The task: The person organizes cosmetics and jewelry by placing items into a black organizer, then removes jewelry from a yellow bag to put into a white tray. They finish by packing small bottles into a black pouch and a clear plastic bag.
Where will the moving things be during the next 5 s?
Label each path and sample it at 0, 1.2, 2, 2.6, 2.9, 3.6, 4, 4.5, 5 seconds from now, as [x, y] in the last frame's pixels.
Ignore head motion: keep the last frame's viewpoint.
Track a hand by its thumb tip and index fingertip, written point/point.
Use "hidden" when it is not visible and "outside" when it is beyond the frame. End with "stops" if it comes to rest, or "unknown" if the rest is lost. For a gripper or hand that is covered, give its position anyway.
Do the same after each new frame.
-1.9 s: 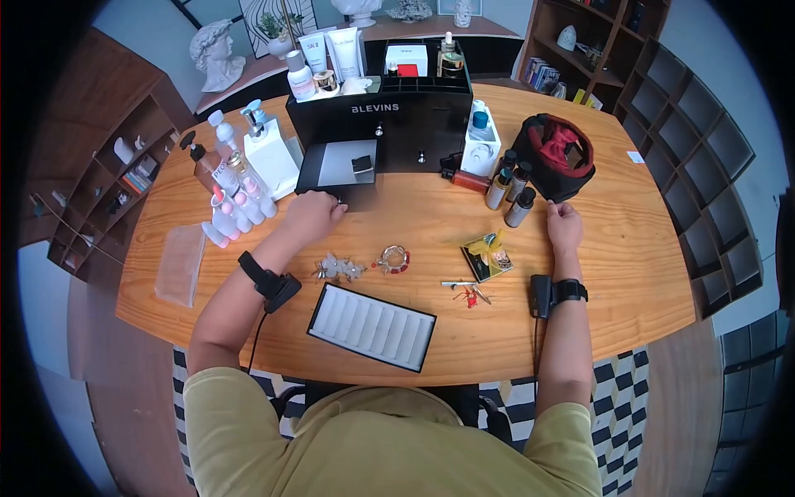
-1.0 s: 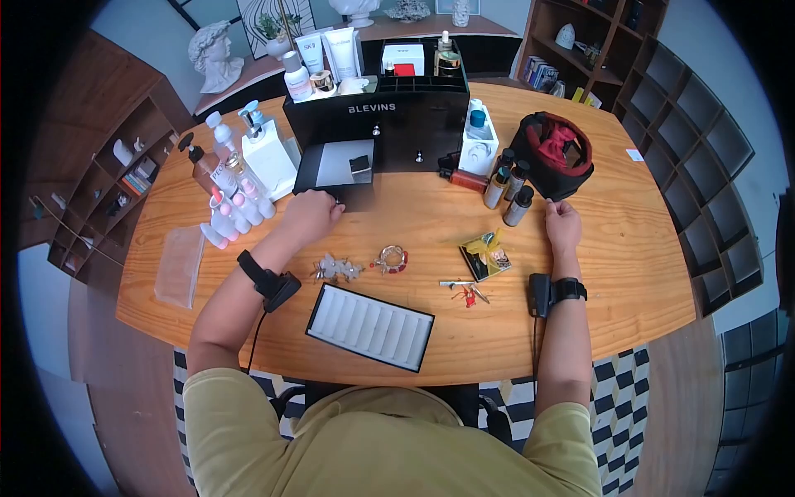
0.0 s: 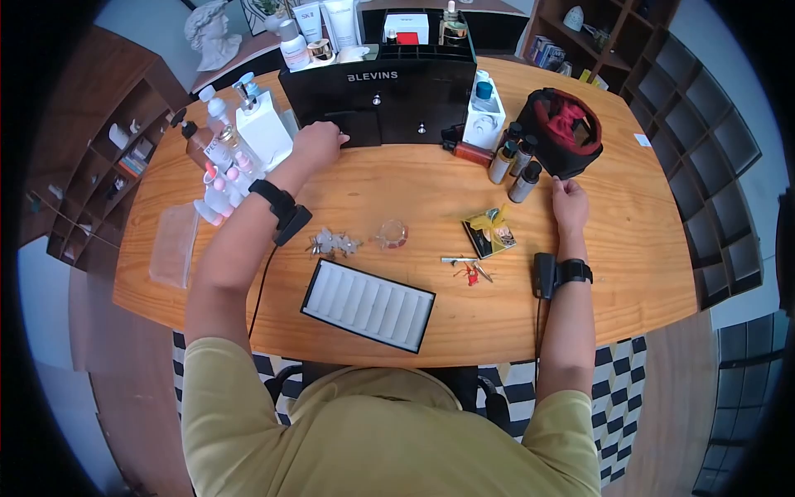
wide black drawer: [376, 99] [376, 126] stops
slim gold hair clip: [483, 273] [483, 273] [482, 274] [421, 304] [407, 315] [407, 315] [414, 316] stops
slim silver hair clip: [458, 260] [458, 260] [458, 260] [458, 251] [403, 242] [381, 302] stops
red star hair clip: [470, 275] [470, 275] [470, 275] [470, 275] [470, 275] [474, 280] [467, 281] [456, 309] [383, 306]
left hand: [345, 138]/[332, 142] [377, 160]/[355, 173] [353, 338]/[366, 271] [440, 255]/[437, 245] [383, 251]/[383, 243] [386, 289]/[389, 292] [409, 309]/[409, 308] [422, 301]/[431, 291] [362, 303]/[369, 296]
right hand: [556, 178]/[556, 190] [555, 177]/[556, 189] [476, 273]/[485, 273] [422, 315]/[428, 311] [428, 310]/[437, 311] [480, 288]/[489, 287] [474, 282]/[480, 283] [464, 295]/[465, 299] [383, 313]/[388, 296]

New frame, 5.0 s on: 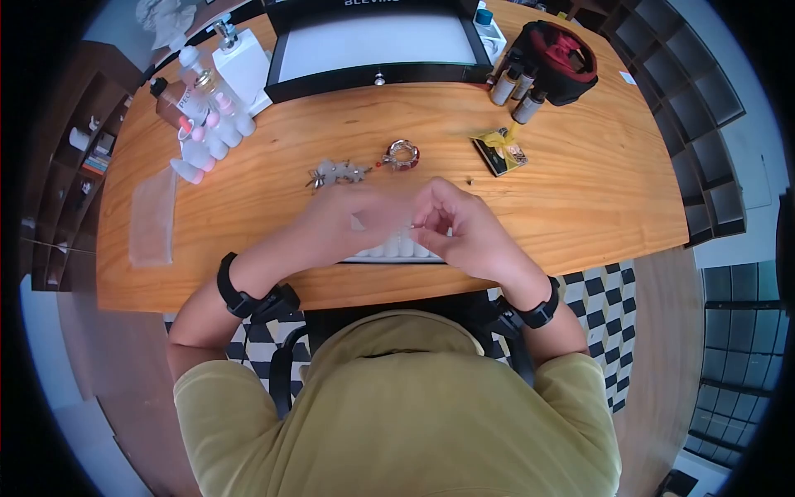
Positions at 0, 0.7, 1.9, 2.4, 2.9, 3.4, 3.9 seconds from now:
red star hair clip: [415, 226] [362, 219] [339, 235] stops
small pearl pin: [470, 181] [470, 181] [470, 181] [465, 183] [421, 217] [426, 219] [428, 221]
left hand: [389, 227]/[396, 218] [368, 228]/[371, 223] [354, 251]/[346, 245] [364, 247]/[351, 209] [347, 242]/[336, 211] [344, 224]/[334, 193] [348, 203]/[354, 179]
right hand: [416, 235]/[419, 215] [385, 226]/[370, 216] [365, 189]/[364, 184] [470, 185]/[474, 180] [432, 220]/[433, 213] [431, 221]/[435, 215] [406, 175]/[393, 147]

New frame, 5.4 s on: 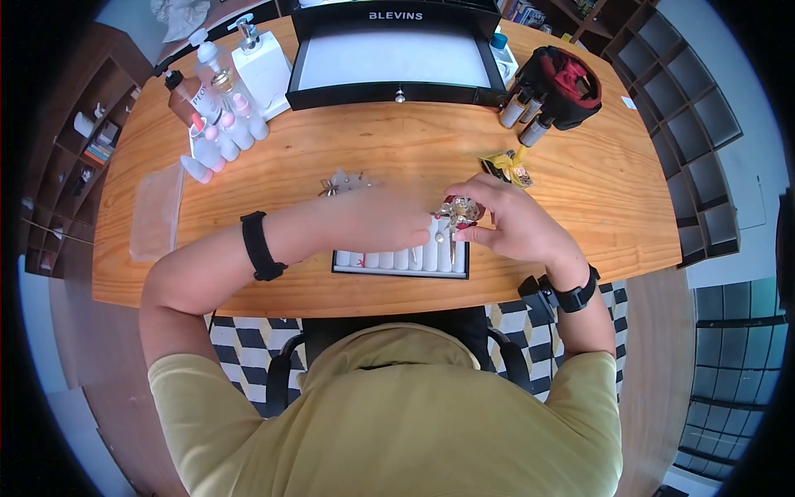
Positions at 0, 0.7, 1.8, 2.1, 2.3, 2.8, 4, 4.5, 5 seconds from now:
white slotted jewelry tray: [401, 247] [406, 244] [419, 53] [423, 43] [417, 41] [428, 41] stops
round gold and red hair claw: [461, 211] [473, 200] [528, 202] [506, 193] [503, 195] [500, 198] [407, 38] [325, 50] [327, 41]
left hand: [400, 236]/[403, 234] [390, 274]/[414, 206] [401, 79]/[398, 41] [406, 66]/[353, 48] [393, 58]/[339, 54] [392, 51]/[357, 55] [347, 207]/[348, 172] [340, 209]/[342, 173] [336, 198]/[330, 196]
right hand: [461, 238]/[451, 196] [471, 228]/[465, 186] [512, 228]/[515, 185] [492, 219]/[491, 178] [489, 220]/[487, 179] [486, 225]/[484, 185] [412, 59]/[401, 34] [325, 68]/[342, 47] [385, 173]/[395, 169]

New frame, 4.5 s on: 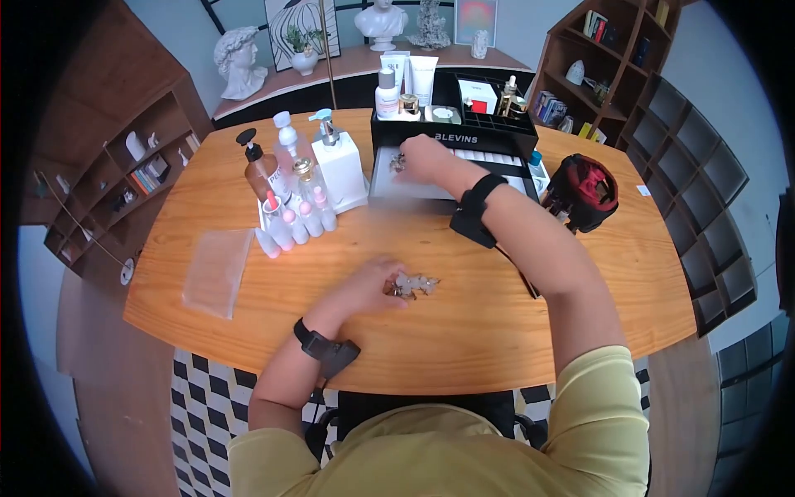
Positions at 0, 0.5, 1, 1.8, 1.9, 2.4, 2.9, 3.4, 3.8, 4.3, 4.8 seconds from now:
small black drawer: hidden hidden hidden hidden hidden hidden hidden [447, 183] [425, 180] [420, 182] [434, 208]
wide black drawer: [452, 181] [452, 181] [452, 181] [452, 181] [452, 181] [452, 181] [457, 178] [456, 159] stops
round gold and red hair claw: [399, 163] [413, 165] [415, 165] [419, 165] [419, 165] [435, 166] [453, 169] hidden hidden hidden hidden
silver floral hair clip: [411, 286] [421, 289] [509, 176] [545, 192] [545, 192] [545, 192] [545, 192] hidden hidden hidden hidden
left hand: [402, 303]/[406, 273] [400, 294]/[395, 292] [458, 171]/[445, 173] [434, 169]/[429, 162] [417, 173]/[414, 161] [447, 182]/[444, 166] [449, 187]/[449, 167] [447, 150]/[438, 119] [423, 194]/[414, 191] [421, 195]/[414, 195] [423, 236]/[413, 234]
right hand: [397, 180]/[411, 161] [452, 280]/[458, 277] [439, 337]/[446, 337] [442, 335]/[451, 338] [441, 335]/[449, 337] stops

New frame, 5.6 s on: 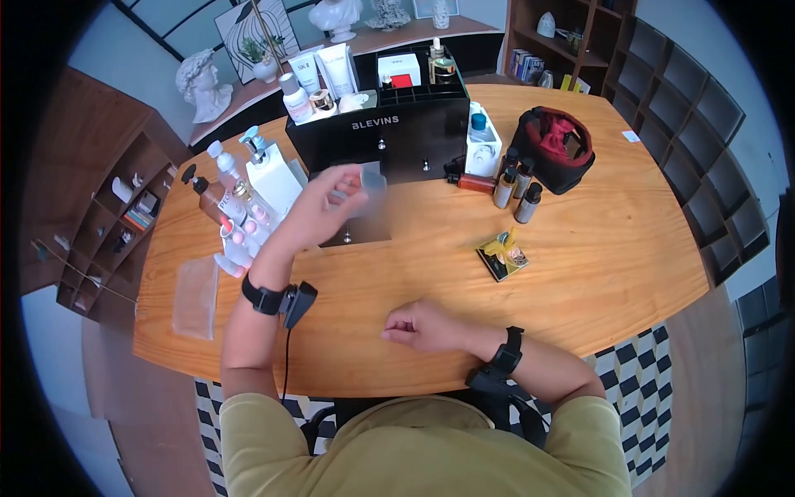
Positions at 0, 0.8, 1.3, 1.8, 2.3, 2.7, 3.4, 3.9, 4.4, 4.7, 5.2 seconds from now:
small black drawer: [353, 210] [347, 192] [348, 175] stops
small square gold case: [371, 181] [390, 263] [390, 263] [390, 263] [400, 222] [399, 243] [415, 246] [419, 253] [407, 252] [415, 247] [405, 236]
left hand: [364, 201]/[362, 176] [352, 227]/[344, 215] [352, 198]/[347, 174] [388, 273]/[392, 240] [406, 237]/[396, 214] [409, 254]/[404, 222] [410, 268]/[411, 233] [408, 266]/[418, 231] [408, 276]/[414, 233] [411, 269]/[414, 228] [407, 251]/[407, 230]

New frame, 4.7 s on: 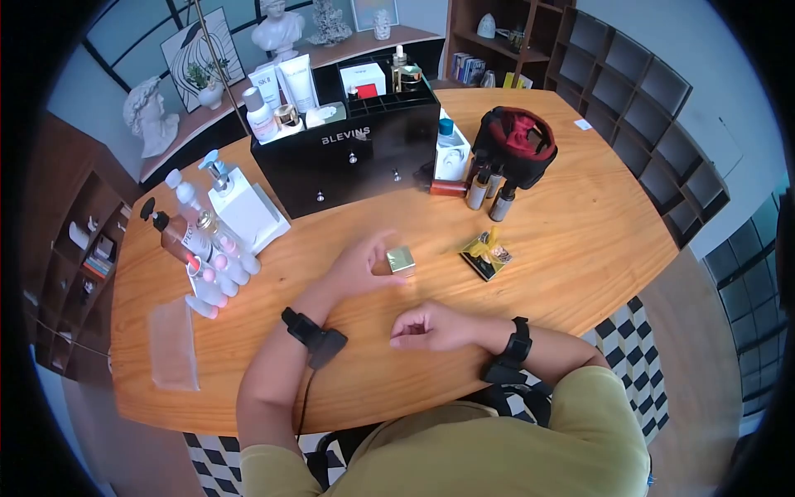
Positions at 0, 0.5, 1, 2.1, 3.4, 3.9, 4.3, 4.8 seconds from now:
small square gold case: [400, 260] [386, 250] [389, 233] [400, 251] [358, 226] stops
black box with yellow ribbon: [486, 256] [485, 257] [411, 258] [410, 272] [397, 274] stops
small jar with gold lid: [287, 116] [287, 116] [287, 116] [287, 116] [287, 116] [313, 133] [406, 269] [400, 259]
left hand: [400, 282]/[396, 240] [392, 265]/[388, 244] [391, 251]/[386, 231] [399, 273]/[390, 252] [366, 240]/[347, 224] stops
right hand: [394, 346]/[397, 346] [486, 246]/[501, 234] [412, 281]/[420, 255] [412, 297]/[416, 246] [306, 123]/[309, 103] [310, 153]/[315, 137] [404, 289]/[408, 265] [399, 279]/[405, 254]

